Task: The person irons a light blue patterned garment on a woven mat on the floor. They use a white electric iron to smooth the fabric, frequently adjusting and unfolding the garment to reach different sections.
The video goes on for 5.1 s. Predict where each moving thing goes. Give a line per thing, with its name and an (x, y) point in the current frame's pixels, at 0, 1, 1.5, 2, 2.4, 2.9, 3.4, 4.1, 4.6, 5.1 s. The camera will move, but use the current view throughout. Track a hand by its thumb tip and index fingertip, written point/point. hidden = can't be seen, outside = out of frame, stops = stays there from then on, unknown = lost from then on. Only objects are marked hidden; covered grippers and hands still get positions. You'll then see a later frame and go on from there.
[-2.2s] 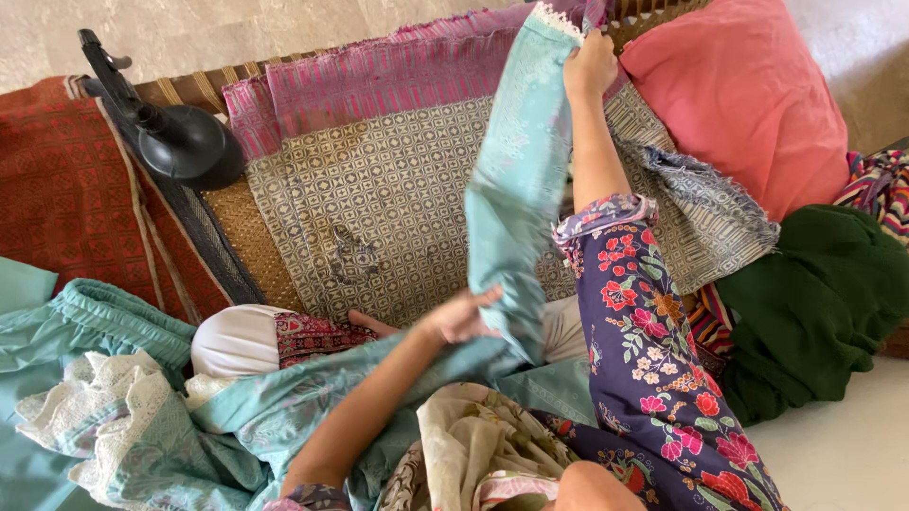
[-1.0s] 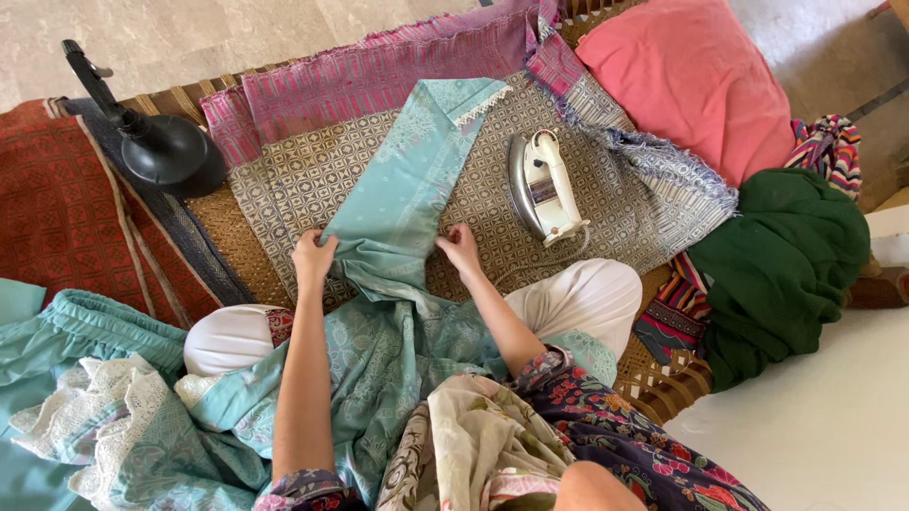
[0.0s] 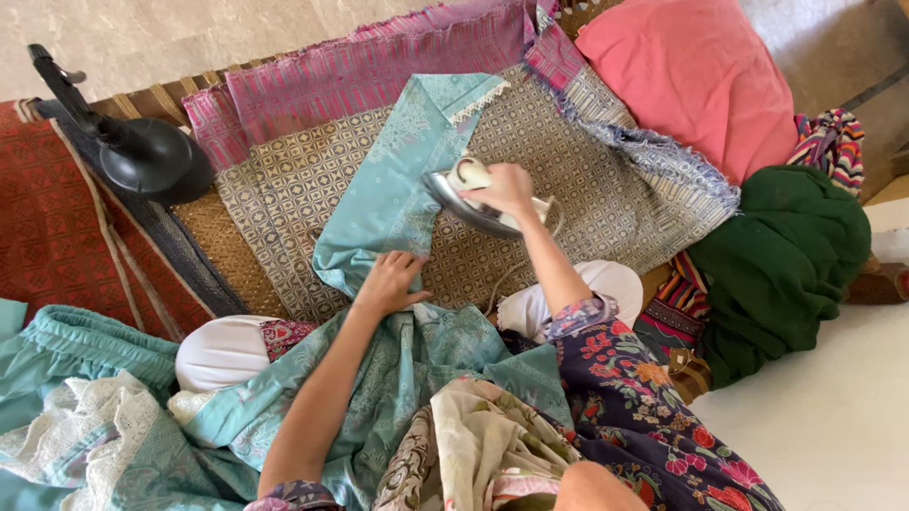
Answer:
light blue patterned tunic: (391, 348) (386, 357) (376, 350) (372, 349) (373, 347) (376, 349) (370, 343) (365, 347) (371, 316) (330, 216)
white electric iron: (480, 200) (428, 165) (424, 194) (423, 188) (438, 226) (362, 217) (433, 233) (540, 193) stops
left hand: (424, 291)/(420, 258) (415, 275)/(415, 263) (350, 263)/(335, 253) (319, 257)/(301, 262) (307, 253)/(296, 258) (300, 247)/(291, 260) (317, 258)/(299, 255) (282, 250)/(291, 245) (180, 204)/(185, 192) (221, 80)/(206, 49)
right hand: (461, 193)/(480, 185) (407, 165)/(432, 145) (401, 201)/(422, 182) (405, 196)/(428, 177) (427, 247)/(433, 226) (345, 232)/(362, 208) (414, 246)/(416, 219) (442, 285)/(470, 274) (541, 268)/(540, 255) (480, 86)/(484, 54)

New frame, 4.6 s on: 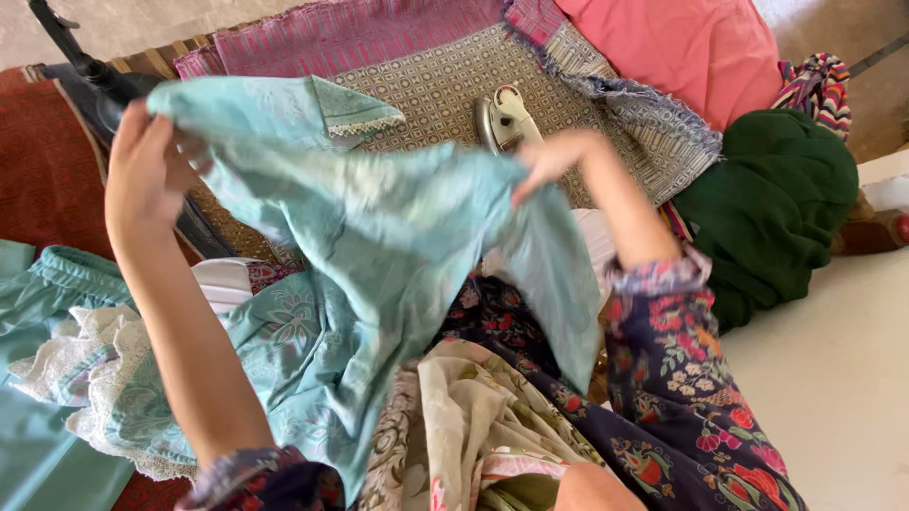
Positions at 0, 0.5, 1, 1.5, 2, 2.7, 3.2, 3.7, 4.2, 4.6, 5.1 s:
light blue patterned tunic: (355, 255) (318, 165) (310, 217) (318, 208) (331, 200) (365, 216) (387, 232) (386, 232) (392, 221) (405, 186) (396, 187)
white electric iron: (508, 125) (508, 125) (508, 125) (508, 125) (508, 125) (508, 125) (508, 125) (548, 124) (577, 93) stops
left hand: (164, 120)/(169, 110) (205, 9)/outside (192, 268)/(159, 274) (259, 274)/(265, 266) (286, 188)/(294, 193) (284, 334)/(314, 306) (316, 249)/(298, 246) (263, 159)/(250, 162) (276, 116)/(276, 129) outside/(214, 12) (264, 122)/(228, 116)
right hand: (519, 204)/(520, 197) (462, 29)/outside (475, 187)/(459, 161) (516, 31)/(508, 47) (461, 152)/(460, 150) (510, 216)/(504, 203) (525, 127)/(551, 121) (551, 104)/(555, 118) (485, 87)/(489, 114) outside (518, 100)/(528, 95)

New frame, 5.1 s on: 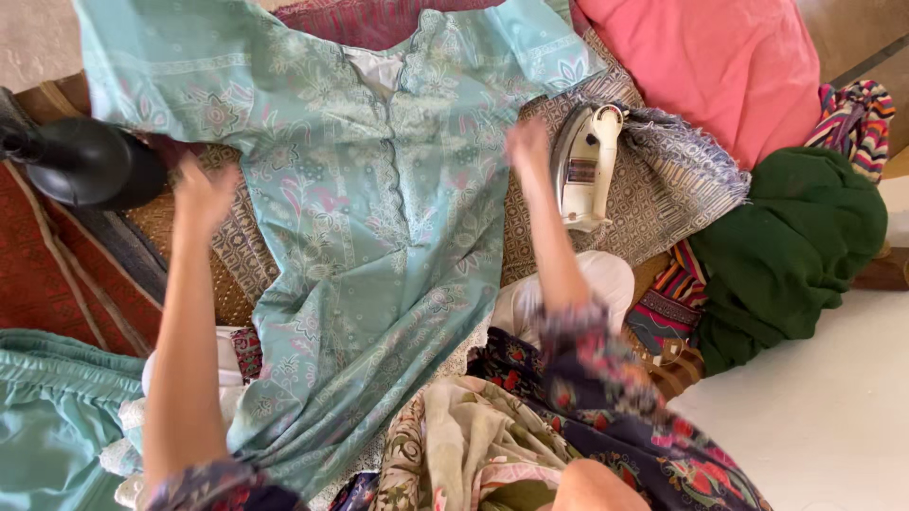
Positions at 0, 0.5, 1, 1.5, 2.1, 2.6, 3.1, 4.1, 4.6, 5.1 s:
light blue patterned tunic: (384, 227) (366, 252) (384, 255) (388, 246) (392, 245) (383, 249) (380, 250) (372, 248) stops
white electric iron: (587, 165) (587, 165) (587, 165) (587, 165) (581, 185) (463, 179) (455, 90) (407, 164) (402, 229) (395, 195)
left hand: (232, 172)/(192, 165) (273, 287)/(253, 268) (271, 317)/(273, 298) (344, 306)/(331, 296) (427, 312)/(429, 291) (274, 227)/(246, 225) (273, 225)/(247, 234) (261, 226)/(247, 230) stops
right hand: (513, 131)/(523, 123) (477, 266)/(478, 243) (535, 272)/(529, 260) (505, 242)/(511, 221) (559, 139)/(564, 157) (448, 142)/(463, 167) (450, 32)/(459, 64) (400, 118)/(416, 148) (387, 189)/(406, 212) (389, 153)/(402, 166)

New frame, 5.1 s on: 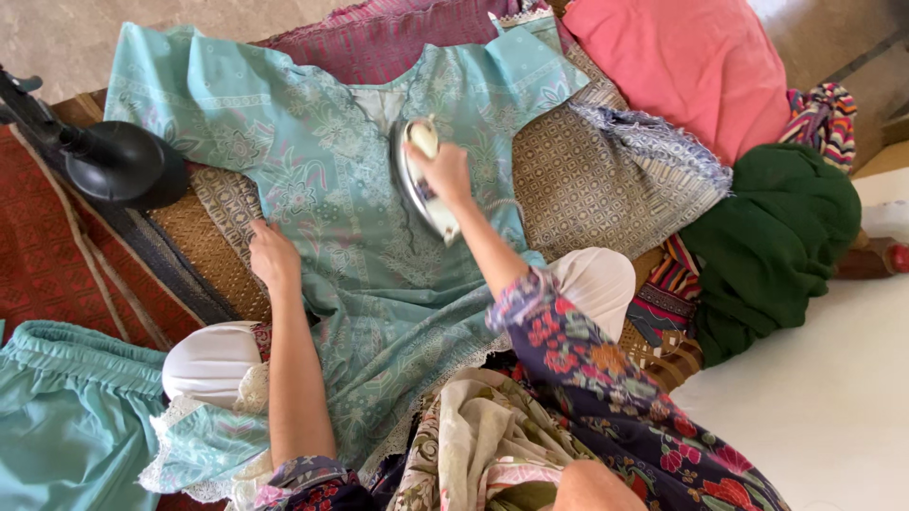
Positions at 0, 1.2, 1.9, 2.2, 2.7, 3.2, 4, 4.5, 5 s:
light blue patterned tunic: (384, 248) (396, 254) (396, 253) (390, 257) (390, 257) (390, 255) (394, 267) (404, 267) (399, 256)
white electric iron: (426, 179) (453, 148) (447, 114) (433, 185) (413, 212) (387, 181) (363, 196) (350, 211) (350, 235)
left hand: (275, 224)/(266, 229) (279, 231)/(268, 239) (279, 236)/(268, 238) (274, 232)/(264, 237) (270, 228)/(262, 234) (302, 278)/(255, 262) (268, 202)/(260, 175) (267, 200)/(257, 173) (239, 235)/(243, 222)
right hand: (407, 149)/(419, 163) (446, 99)/(454, 131) (435, 65)/(448, 98) (411, 151)/(425, 170) (391, 194)/(413, 200) (357, 165)/(387, 171) (348, 190)/(363, 190) (337, 207)/(346, 201) (345, 239)/(355, 225)

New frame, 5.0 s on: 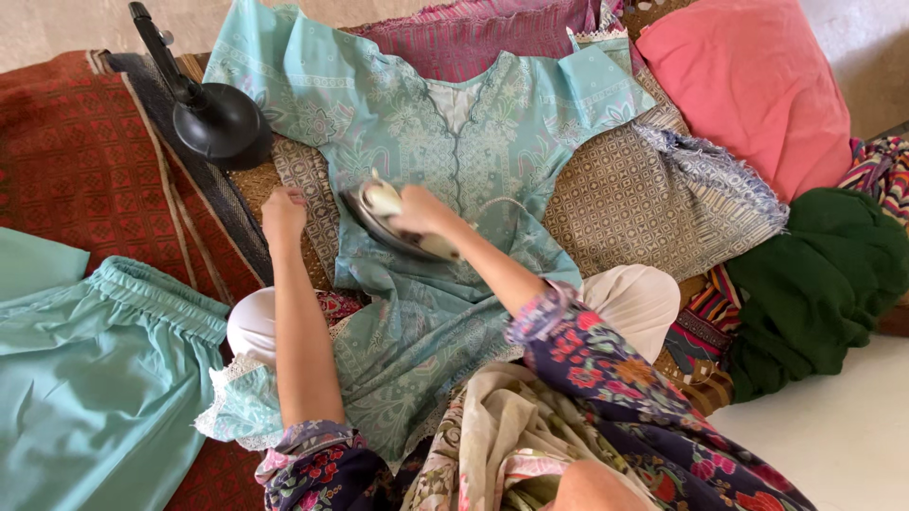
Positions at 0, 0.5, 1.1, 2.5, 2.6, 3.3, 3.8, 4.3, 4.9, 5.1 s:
white electric iron: (398, 220) (376, 197) (457, 222) (465, 135) (477, 167) (489, 122) (498, 184) (525, 153) (570, 172) (620, 191)
left hand: (293, 205)/(298, 193) (288, 216)/(281, 212) (354, 203)/(356, 173) (407, 199)/(400, 172) (420, 229)/(413, 199) (423, 245)/(408, 194) (423, 243)/(407, 192) (423, 246)/(406, 194) (418, 238)/(400, 197) (408, 236)/(384, 199)
right hand: (394, 224)/(404, 211) (364, 193)/(379, 184) (450, 210)/(456, 201) (456, 122)/(465, 116) (471, 157)/(480, 153) (486, 110)/(499, 107) (498, 169)/(506, 168) (519, 125)/(520, 138) (574, 144)/(564, 154) (636, 160)/(625, 169)

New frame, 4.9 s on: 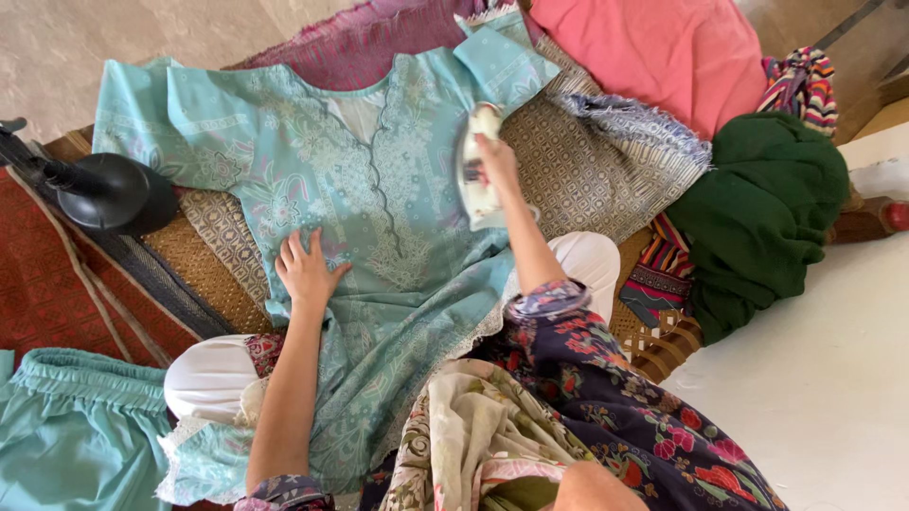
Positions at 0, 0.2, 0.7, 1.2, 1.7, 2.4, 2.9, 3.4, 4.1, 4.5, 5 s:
light blue patterned tunic: (376, 255) (376, 255) (376, 255) (389, 294) (397, 288) (383, 291) (378, 287) (384, 294) (378, 286) (373, 282) (376, 275)
white electric iron: (483, 166) (539, 173) (573, 166) (573, 166) (581, 181) (408, 228) (320, 172) (332, 237) (361, 201) (420, 246) (427, 190)
left hand: (347, 267)/(316, 230) (338, 266)/(302, 235) (289, 258)/(262, 246) (320, 318)/(312, 290) (269, 252)/(250, 249) (248, 246)/(235, 233) (245, 243)/(241, 239) (241, 249)/(239, 245) (262, 244)/(260, 242) stops
right hand: (480, 137)/(476, 149) (547, 139)/(541, 150) (496, 198)/(505, 175) (527, 237)/(516, 228) (584, 153)/(584, 159) (400, 223)/(404, 220) (307, 166)/(315, 173) (320, 234)/(329, 236) (353, 196)/(353, 194) (418, 241)/(419, 228) (422, 183)/(425, 184)

